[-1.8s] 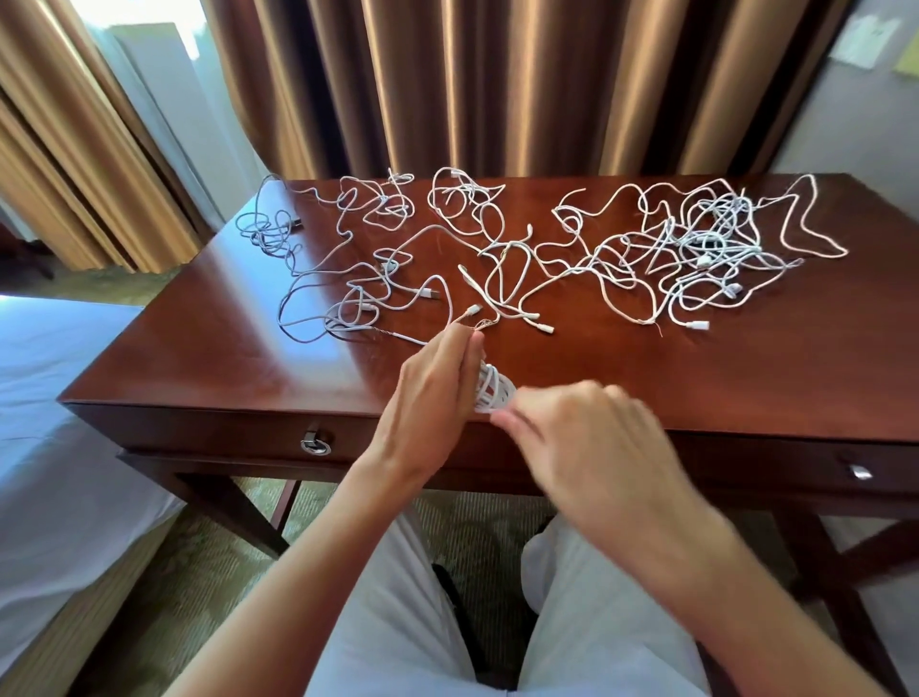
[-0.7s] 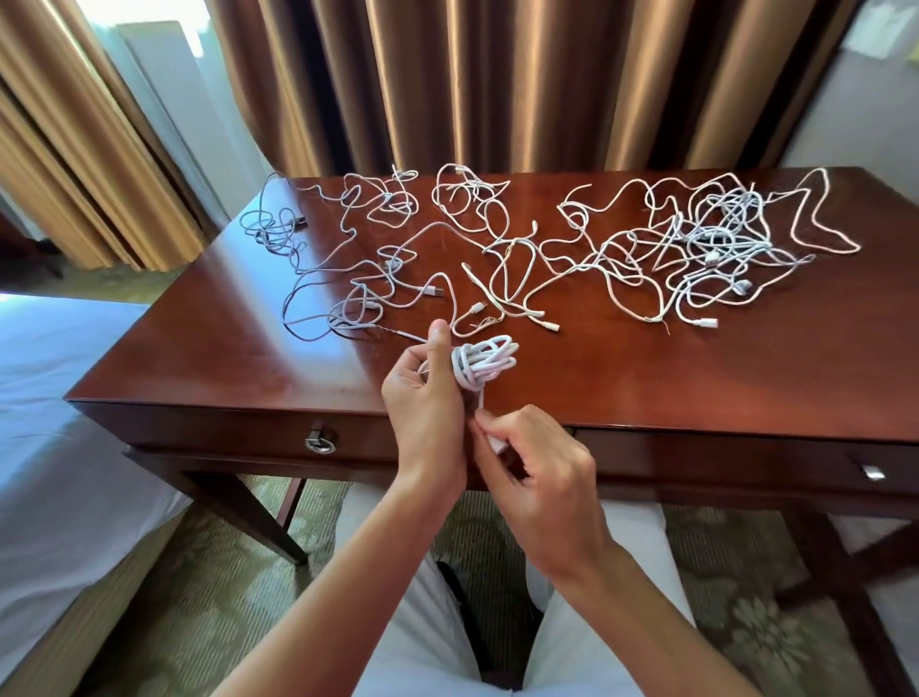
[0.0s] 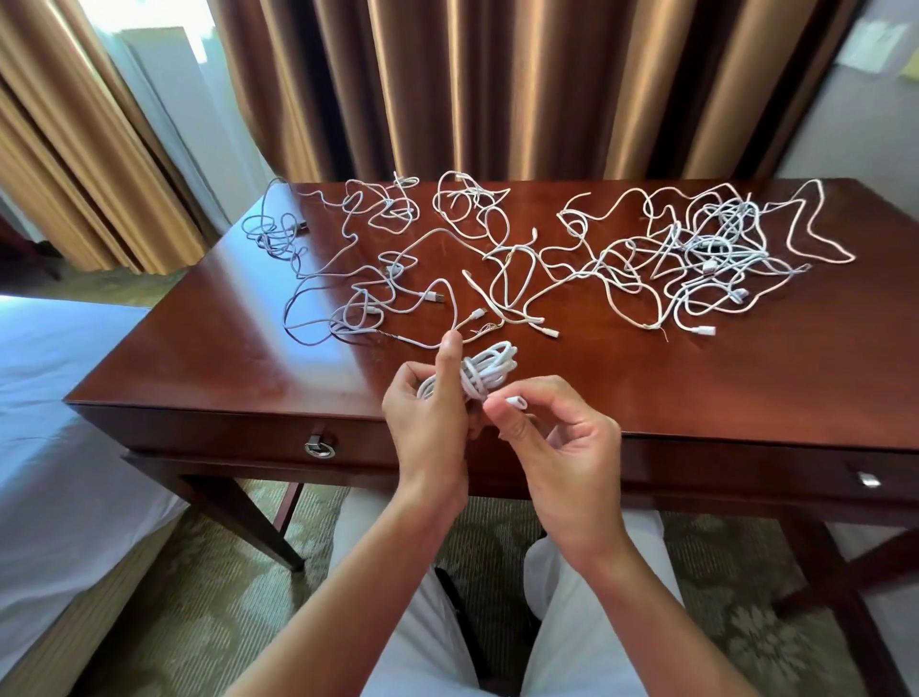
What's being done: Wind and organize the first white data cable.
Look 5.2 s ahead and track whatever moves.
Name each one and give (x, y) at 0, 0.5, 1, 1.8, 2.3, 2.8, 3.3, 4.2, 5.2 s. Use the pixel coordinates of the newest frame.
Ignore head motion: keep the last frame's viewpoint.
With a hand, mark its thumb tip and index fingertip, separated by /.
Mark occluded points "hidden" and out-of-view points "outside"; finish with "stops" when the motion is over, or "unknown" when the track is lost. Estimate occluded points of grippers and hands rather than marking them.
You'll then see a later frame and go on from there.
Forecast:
white data cable, coiled: (472, 377) (485, 369) (487, 367) (494, 373) (492, 367) (512, 353) (652, 356) outside outside
left hand: (450, 334)/(453, 373) (499, 363)/(503, 379) (478, 340)/(486, 370) (473, 334)/(458, 367) (463, 327)/(450, 361) (491, 318)/(474, 343) (614, 312)/(589, 346) (868, 375)/(870, 351) (840, 353)/(836, 345)
right hand: (494, 403)/(488, 398) (518, 378)/(534, 389) (507, 379)/(492, 368) (516, 387)/(510, 372) (510, 380)/(503, 368) (517, 367)/(518, 355) (596, 347)/(596, 331) (891, 391)/(916, 361) outside

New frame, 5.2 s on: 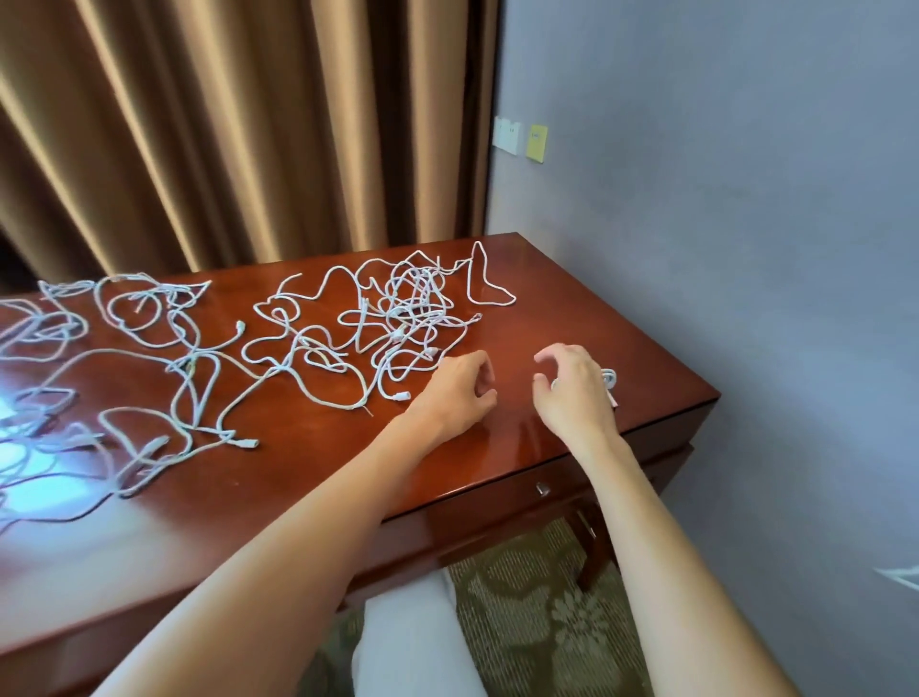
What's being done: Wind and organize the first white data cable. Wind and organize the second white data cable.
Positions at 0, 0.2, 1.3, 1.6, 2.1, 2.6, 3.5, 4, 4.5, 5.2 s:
pinkish-white data cable: (36, 467) (36, 467) (66, 487) (25, 453) (47, 463) (64, 507) (70, 562) (129, 524) (246, 474) (285, 497)
left hand: (495, 391)/(491, 385) (424, 383)/(421, 382) outside outside outside outside outside outside outside outside
right hand: (544, 375)/(538, 358) (455, 363)/(450, 359) outside outside outside outside outside outside outside outside/(39, 494)

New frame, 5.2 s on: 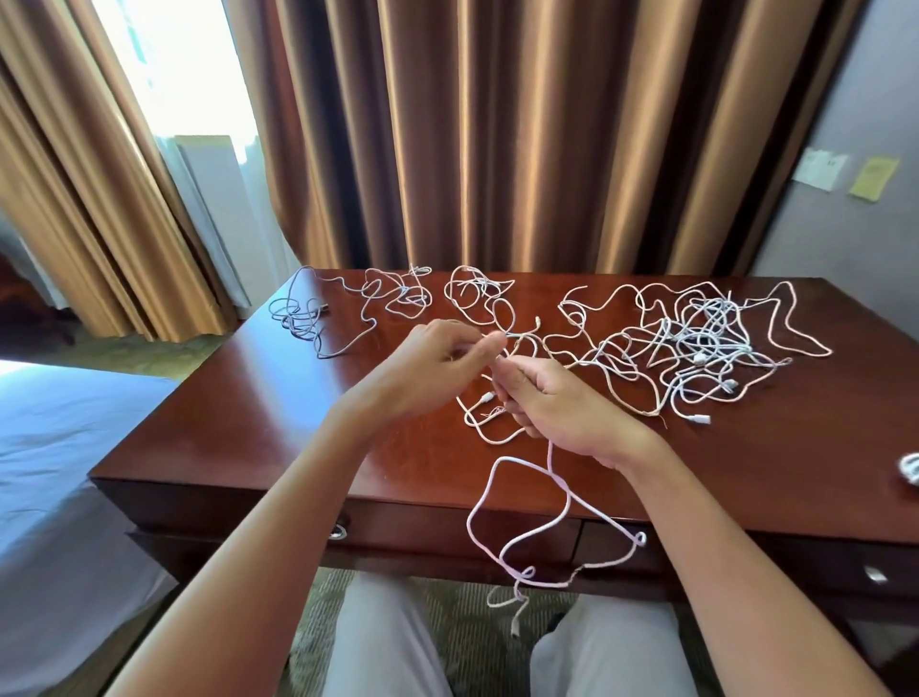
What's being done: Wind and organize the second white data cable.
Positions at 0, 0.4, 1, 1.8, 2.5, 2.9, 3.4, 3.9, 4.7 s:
pinkish-white data cable: (551, 474) (544, 461) (527, 450) (508, 489) (562, 487) (576, 482) (577, 477) (567, 488) (567, 485)
left hand: (497, 336)/(474, 380) (479, 321)/(481, 375) (489, 324)/(514, 362) (485, 319)/(518, 349) (500, 364)/(495, 402) (486, 358)/(486, 389) (494, 351)/(516, 411) (493, 382)/(463, 418) (507, 367)/(518, 375)
right hand: (491, 357)/(503, 403) (500, 371)/(507, 402) (526, 339)/(493, 343) (471, 416)/(469, 424) (508, 385)/(491, 395) (517, 364)/(537, 397) (544, 340)/(557, 382) (551, 364)/(568, 393) (524, 364)/(515, 406)

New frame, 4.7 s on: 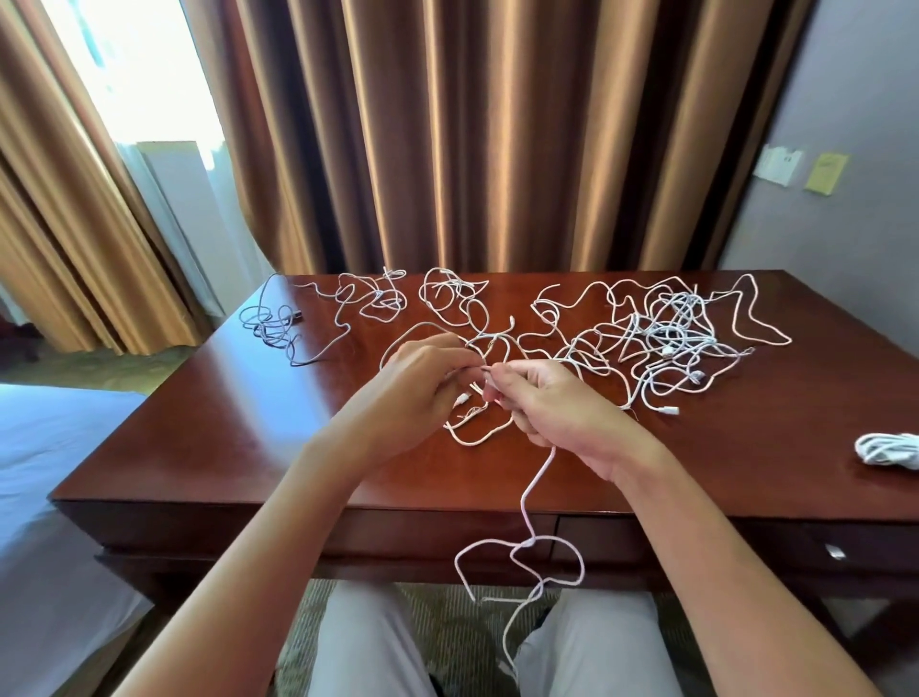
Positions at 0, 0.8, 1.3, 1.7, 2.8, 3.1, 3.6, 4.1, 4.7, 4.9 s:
pinkish-white data cable: (537, 481) (512, 478) (594, 467) (592, 473) (562, 502) (526, 480) (507, 410) (492, 428) (499, 432) (551, 496)
left hand: (476, 367)/(487, 375) (481, 368)/(489, 364) (525, 353)/(534, 353) (522, 367)/(521, 342) (501, 394)/(499, 398) (492, 348)/(509, 396) (488, 380)/(497, 402) (479, 370)/(490, 412) (486, 394)/(498, 380) (519, 416)/(523, 411)
right hand: (491, 363)/(485, 405) (471, 386)/(463, 416) (502, 382)/(552, 404) (517, 374)/(521, 410) (493, 377)/(505, 398) (506, 358)/(511, 343) (473, 430)/(459, 438) (504, 444)/(489, 459) (527, 398)/(503, 430) (519, 404)/(508, 408)

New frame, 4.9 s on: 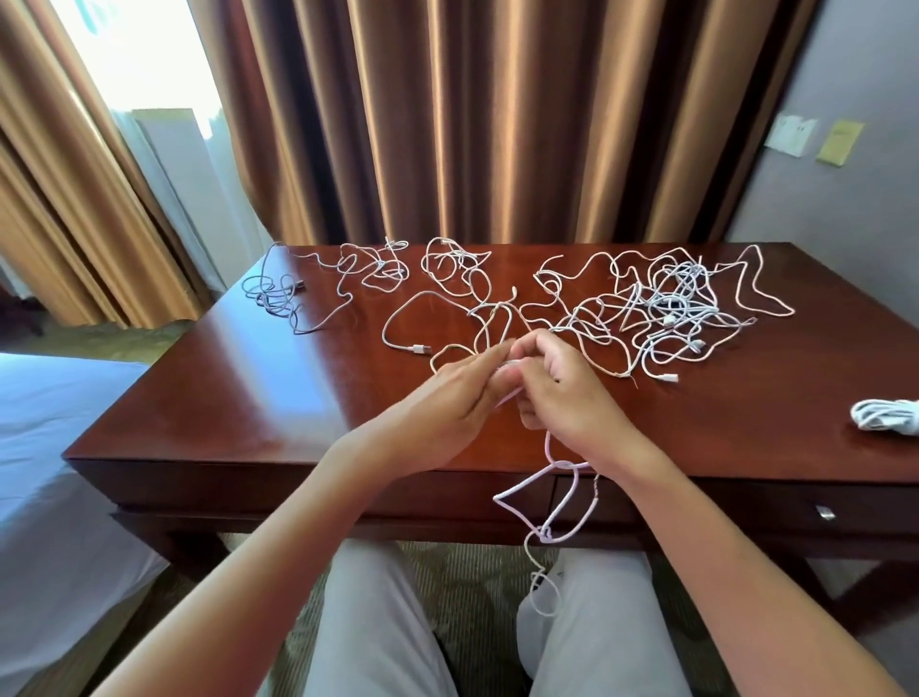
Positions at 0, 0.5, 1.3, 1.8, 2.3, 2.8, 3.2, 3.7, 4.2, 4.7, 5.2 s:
pinkish-white data cable: (550, 453) (506, 385) (518, 408) (520, 415) (471, 377) (508, 380) (520, 382) (534, 508) (464, 366) (516, 375) (502, 390)
left hand: (519, 374)/(524, 372) (500, 346)/(491, 390) (519, 358)/(524, 323) (508, 372)/(507, 391) (446, 330)/(457, 350) (509, 395)/(520, 390) (510, 414)/(515, 429) (520, 351)/(482, 382) (433, 313)/(444, 374) (492, 376)/(515, 402) (490, 345)/(479, 363)
right hand: (520, 366)/(509, 369) (522, 350)/(520, 338) (519, 324)/(486, 398) (517, 332)/(501, 370) (496, 393)/(548, 446) (460, 385)/(509, 333) (474, 350)/(465, 400) (470, 428)/(478, 439) (465, 409)/(508, 423) (471, 344)/(475, 376) (464, 400)/(483, 404)

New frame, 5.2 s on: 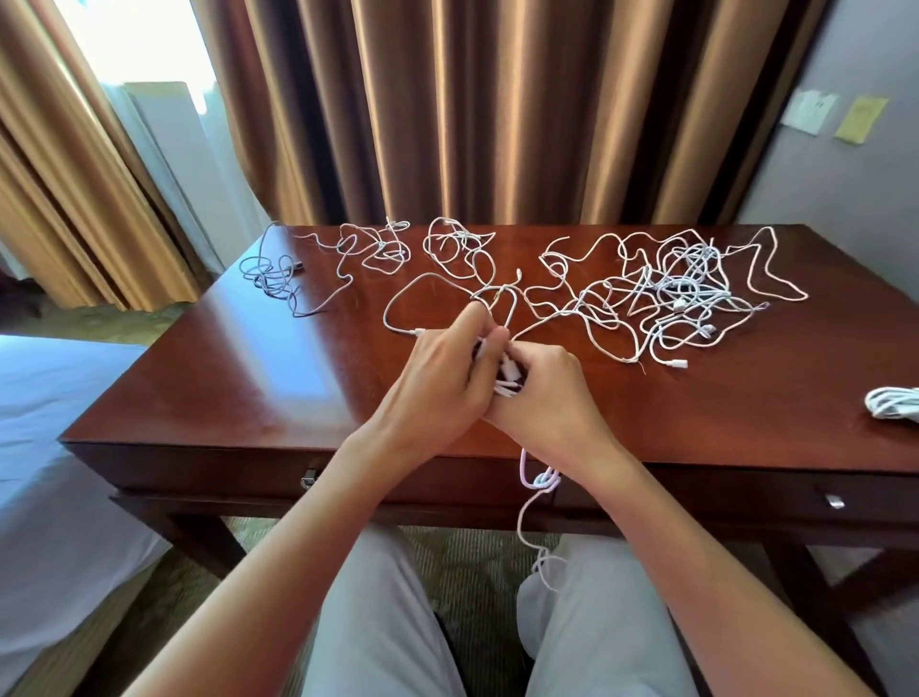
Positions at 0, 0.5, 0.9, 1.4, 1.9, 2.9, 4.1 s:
pinkish-white data cable: (508, 377) (459, 351) (477, 344) (494, 364) (525, 359) (475, 392) (461, 358)
left hand: (496, 329)/(485, 348) (432, 282)/(432, 314) (447, 289)/(455, 319) (496, 346)/(515, 358) (473, 354)/(501, 368) (465, 310)/(437, 365) (430, 300)/(416, 357)
right hand: (468, 386)/(488, 391) (518, 468)/(527, 478) (465, 393)/(460, 372) (451, 402)/(500, 347) (481, 334)/(468, 363) (456, 434)/(456, 406) (534, 349)/(523, 341)

